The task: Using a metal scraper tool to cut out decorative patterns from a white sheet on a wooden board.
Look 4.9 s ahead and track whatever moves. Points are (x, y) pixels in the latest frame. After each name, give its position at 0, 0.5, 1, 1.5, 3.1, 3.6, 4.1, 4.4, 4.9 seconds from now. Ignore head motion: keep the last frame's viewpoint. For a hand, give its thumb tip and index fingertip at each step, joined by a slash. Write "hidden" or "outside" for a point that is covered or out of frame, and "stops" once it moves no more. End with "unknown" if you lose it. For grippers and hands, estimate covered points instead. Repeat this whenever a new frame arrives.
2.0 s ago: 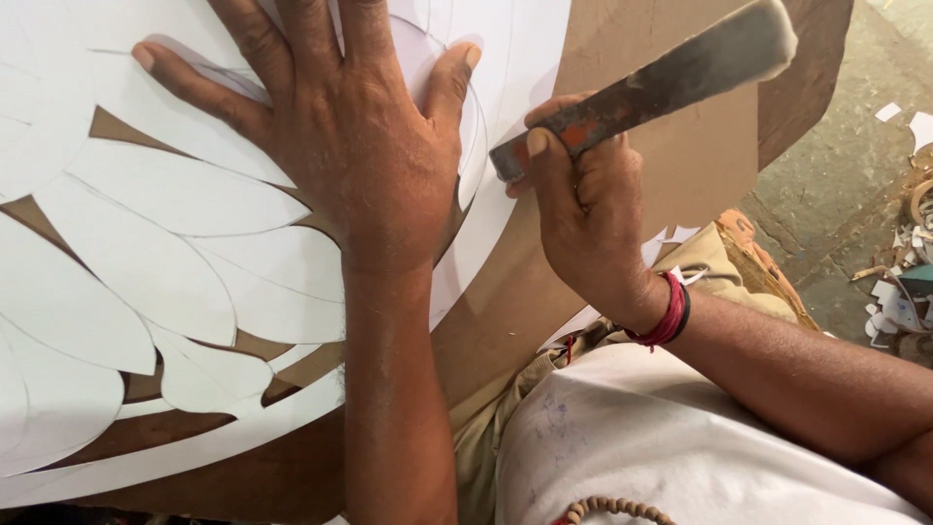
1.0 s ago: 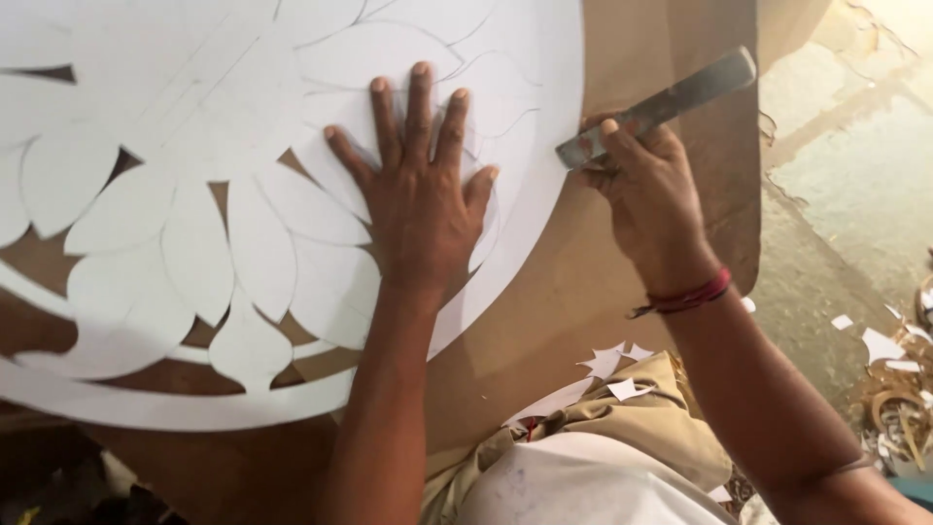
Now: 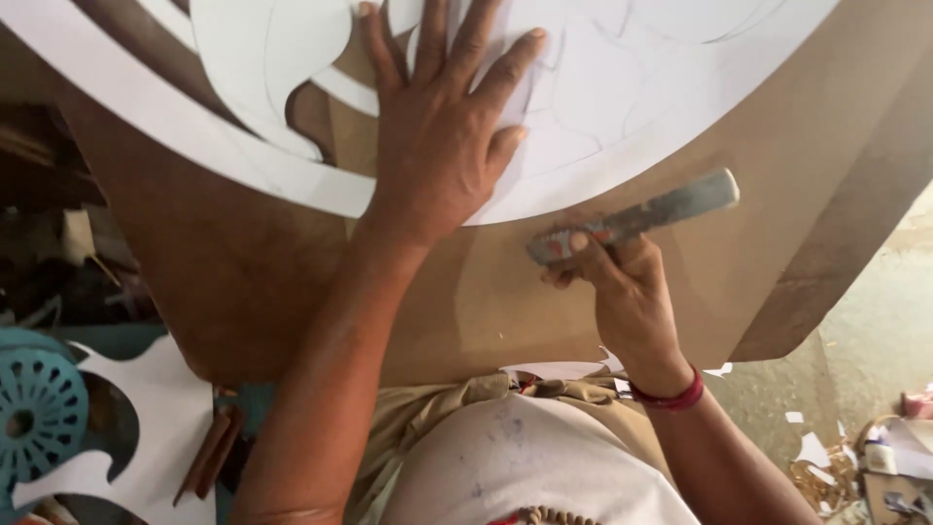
flat metal scraper blade: (634, 220) (714, 85) (697, 90) (643, 80) (709, 104) (712, 110) (727, 124) (737, 112) (738, 67)
round white sheet with floral cutouts: (561, 73) (545, 119) stops
left hand: (519, 136)/(531, 37) (533, 154)/(526, 41) unknown
right hand: (590, 234)/(573, 224) (610, 109)/(615, 110) (597, 109)/(602, 111) (598, 117)/(586, 118) (629, 129)/(628, 130) (652, 132)/(650, 134) (662, 148)/(657, 144) (644, 138)/(646, 136) (651, 116)/(654, 115)

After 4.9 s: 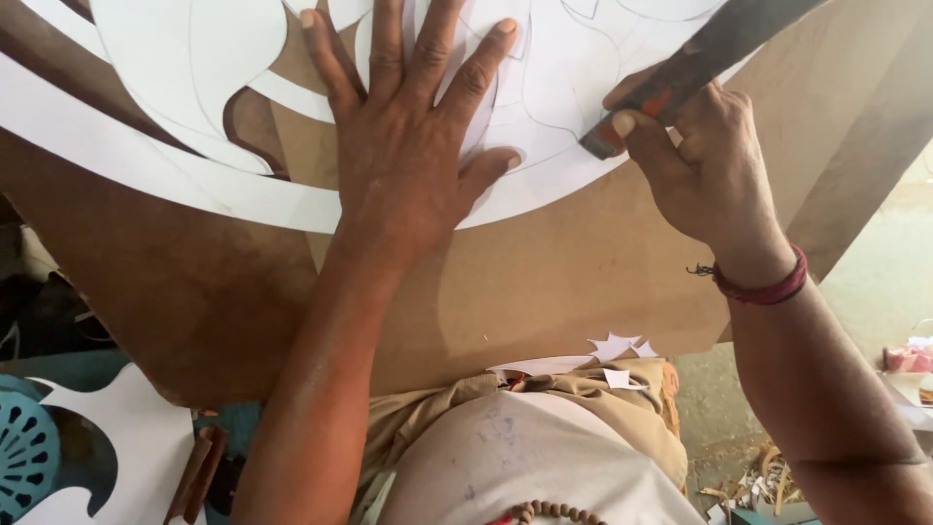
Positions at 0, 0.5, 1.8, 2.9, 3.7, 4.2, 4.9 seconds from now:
flat metal scraper blade: (707, 58) (724, 58) (647, 52) (632, 56) (692, 202) (783, 123) (700, 33)
long curved white offcut: hidden hidden (535, 154) (535, 163) (543, 247) (608, 351) (608, 351)
left hand: (517, 161)/(510, 29) (534, 177)/(518, 33) (492, 104)/(510, 14) (492, 90)/(511, 4) (510, 102)/(514, 4) (484, 94)/(505, 1) (503, 100)/(520, 19)
right hand: (623, 110)/(626, 110) (617, 111)/(611, 110) (590, 107)/(590, 106) (574, 135)/(568, 130) (619, 199)/(608, 206) (659, 129)/(661, 120) (618, 73)/(622, 69)

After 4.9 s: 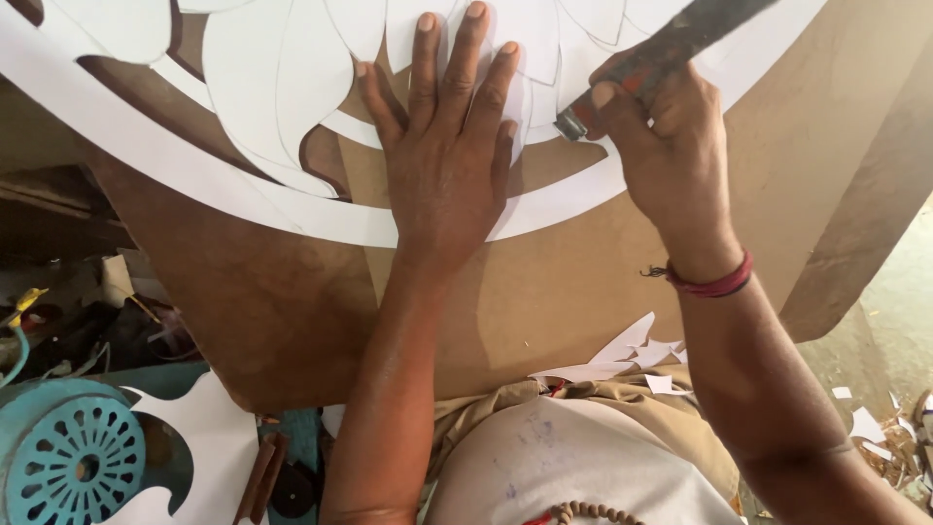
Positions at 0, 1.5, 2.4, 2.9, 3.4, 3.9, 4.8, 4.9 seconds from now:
flat metal scraper blade: (674, 47) (722, 99) (813, 96) (900, 17) (905, 59) (844, 53) (902, 89) (903, 89)
left hand: (505, 122)/(511, 53) (542, 99)/(549, 79) (507, 169)/(463, 90) (506, 190)/(463, 121) (496, 191)/(461, 130) (459, 187)/(452, 135) (469, 198)/(454, 154) (469, 199)/(454, 154)
right hand: (604, 89)/(607, 85) (635, 81)/(635, 70) (714, 86)/(720, 64) (858, 6)/outside (851, 45)/(854, 35) (804, 55)/(802, 51) (836, 71)/(826, 74) (833, 71)/(824, 74)

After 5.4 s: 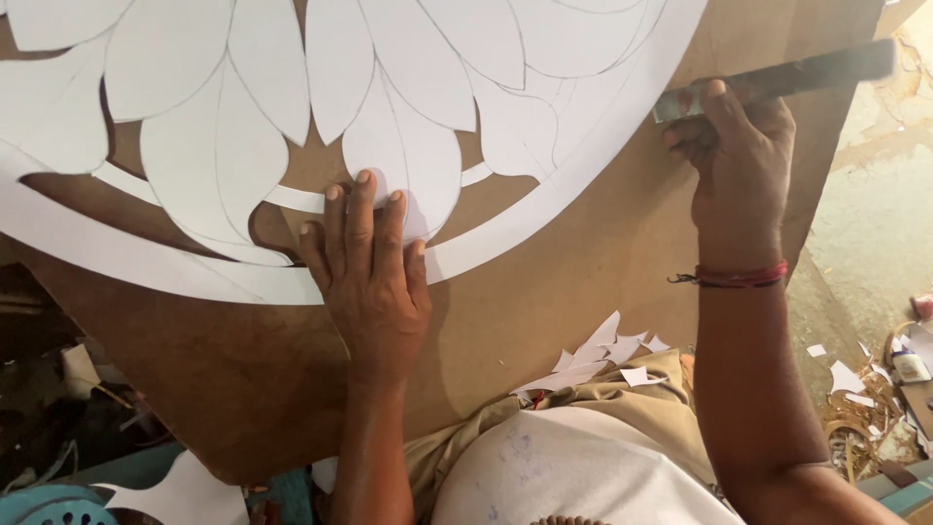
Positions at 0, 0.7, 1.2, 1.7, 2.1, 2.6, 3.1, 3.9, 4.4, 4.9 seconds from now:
flat metal scraper blade: (776, 82) (750, 68) (765, 121) (733, 250) (718, 234) (675, 215) (696, 202) (704, 201) (691, 136) (607, 47)
round white sheet with floral cutouts: (347, 88) (364, 112) (394, 119) (473, 149) (479, 143) (464, 145) (476, 106) (368, 120) stops
left hand: (421, 240)/(400, 197) (431, 253)/(410, 209) (442, 256)/(424, 211) (441, 268)/(390, 208) (436, 269)/(378, 209) (299, 274)/(200, 260) (248, 274)/(227, 235) (332, 297)/(287, 264) (504, 218)/(442, 142) (499, 219)/(432, 146)
right hand: (722, 81)/(714, 84) (716, 79)/(694, 80) (716, 142)/(725, 134) (689, 251)/(694, 261) (654, 239)/(661, 238) (605, 220)/(604, 222) (637, 208)/(622, 202) (646, 205)/(628, 201) (606, 150)/(609, 141) (525, 68)/(533, 63)

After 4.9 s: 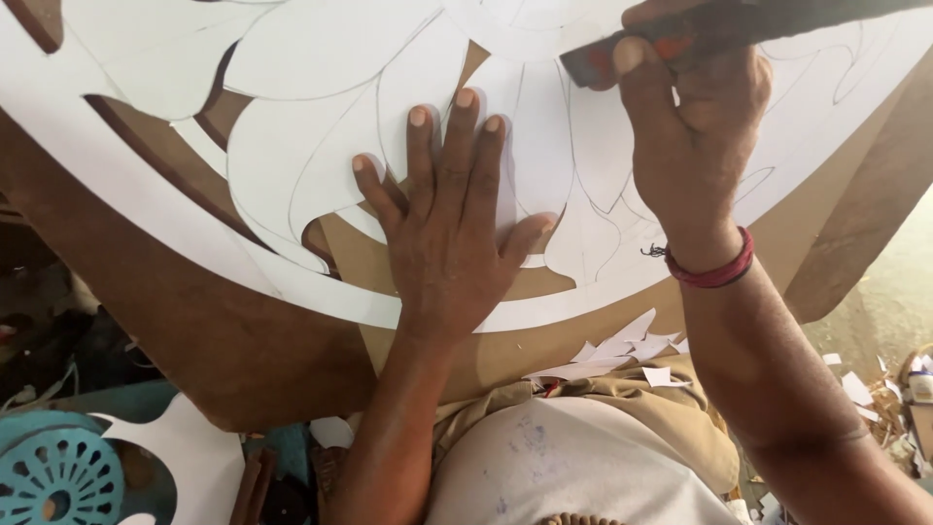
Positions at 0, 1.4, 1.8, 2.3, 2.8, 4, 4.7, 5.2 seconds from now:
flat metal scraper blade: (744, 23) (653, 32) (667, 41) (688, 54) (714, 71) (774, 37) (726, 46) (727, 54)
left hand: (556, 214)/(491, 124) (563, 216)/(524, 124) (567, 220)/(525, 131) (570, 217)/(529, 127) (575, 214)/(531, 124) (581, 219)/(539, 132) stops
right hand: (627, 41)/(639, 34) (607, 49)/(621, 49) (617, 66)/(613, 63) (624, 84)/(631, 78) (628, 98)/(634, 97) (688, 68)/(699, 55) (683, 59)/(685, 36) (667, 70)/(669, 64)

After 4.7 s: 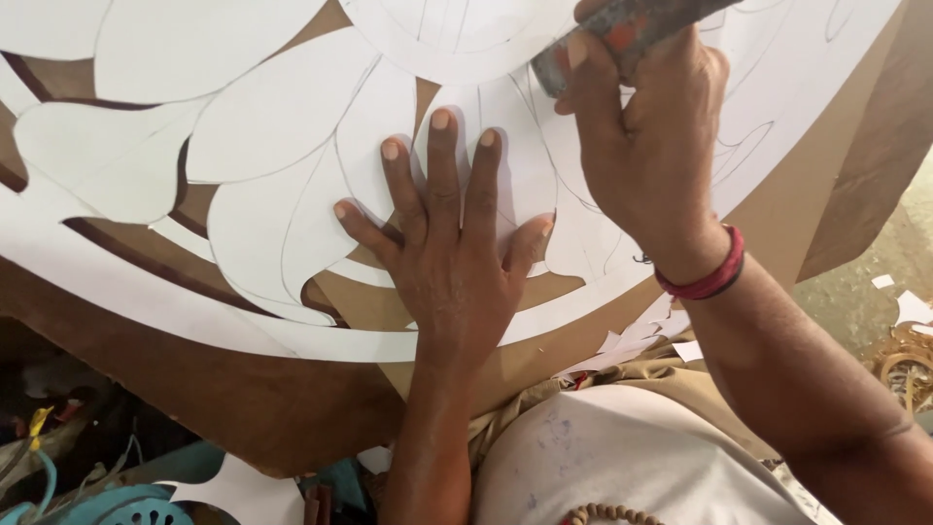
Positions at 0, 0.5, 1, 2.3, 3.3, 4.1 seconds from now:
flat metal scraper blade: (641, 23) (645, 31) (666, 46) (565, 32) (527, 45) (584, 39)
left hand: (547, 211)/(484, 137) (550, 213)/(486, 137) (548, 212)/(486, 137) (545, 225)/(472, 146) (536, 225)/(460, 160) (540, 227)/(467, 158)
right hand: (601, 45)/(596, 23) (589, 60)/(589, 54) (583, 89)/(590, 82) (555, 60)/(545, 60) (492, 100)/(492, 73) (539, 78)/(524, 63)

